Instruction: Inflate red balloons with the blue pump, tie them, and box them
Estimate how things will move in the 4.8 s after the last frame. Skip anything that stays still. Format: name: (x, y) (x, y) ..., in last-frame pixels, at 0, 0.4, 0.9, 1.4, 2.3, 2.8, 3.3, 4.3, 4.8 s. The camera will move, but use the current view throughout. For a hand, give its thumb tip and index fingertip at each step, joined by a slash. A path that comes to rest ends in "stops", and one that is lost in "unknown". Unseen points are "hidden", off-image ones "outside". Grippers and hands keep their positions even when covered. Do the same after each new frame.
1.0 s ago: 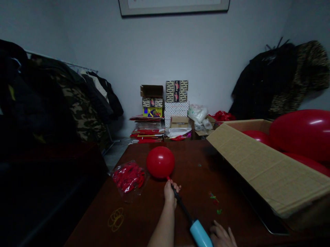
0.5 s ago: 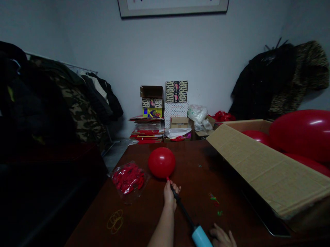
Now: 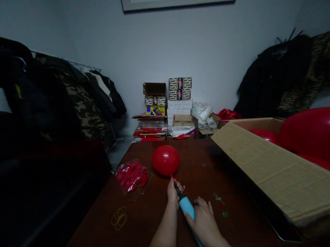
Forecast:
blue hand pump: (187, 207) (189, 213) (211, 246) (197, 228) (198, 225) (212, 245) (196, 220) (208, 242) (210, 244)
right hand: (189, 213)/(192, 208) (194, 229)/(197, 220) unknown

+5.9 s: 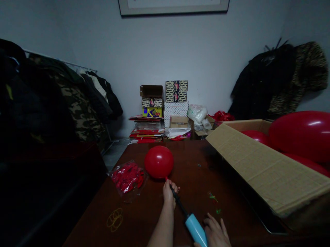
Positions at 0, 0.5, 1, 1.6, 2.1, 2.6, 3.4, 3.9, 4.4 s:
blue hand pump: (193, 224) (206, 241) (190, 220) (188, 217) (206, 242) (194, 227) (185, 213) (207, 245) (198, 233)

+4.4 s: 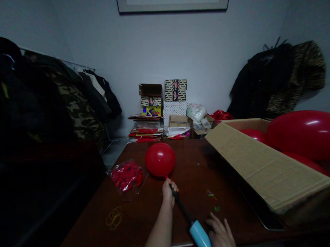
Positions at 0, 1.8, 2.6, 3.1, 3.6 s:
blue hand pump: (197, 231) (198, 230) (184, 211) (204, 241) (195, 229)
right hand: (205, 238)/(206, 238) (207, 239)/(207, 237) (187, 223)/(190, 215) unknown

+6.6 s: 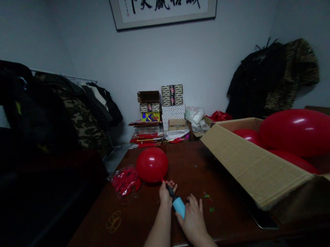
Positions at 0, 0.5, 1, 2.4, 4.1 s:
blue hand pump: (179, 207) (188, 225) (196, 228) (201, 231) (195, 232)
right hand: (180, 213)/(184, 207) (193, 230)/(194, 226) (199, 234)/(202, 230) (205, 243)/(207, 233) unknown

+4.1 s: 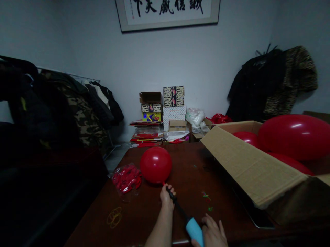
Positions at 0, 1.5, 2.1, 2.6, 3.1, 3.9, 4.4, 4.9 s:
blue hand pump: (193, 229) (192, 227) (178, 208) (198, 237) (194, 228) (180, 212) (201, 239) (193, 228)
left hand: (167, 184)/(167, 186) (162, 177)/(164, 181) (166, 179)/(167, 184) (167, 180)/(167, 185) (164, 179)/(166, 184) (166, 179)/(168, 185) (167, 180)/(168, 185) (165, 176)/(166, 181)

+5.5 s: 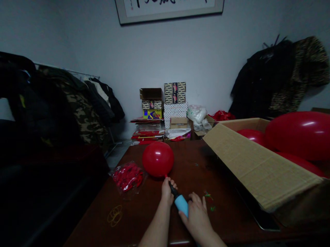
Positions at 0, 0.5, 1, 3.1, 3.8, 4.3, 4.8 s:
blue hand pump: (182, 205) (183, 207) (199, 233) (196, 229) (182, 208) (198, 230) (198, 227)
right hand: (183, 211)/(186, 204) (183, 214)/(188, 207) (203, 244)/(207, 240) unknown

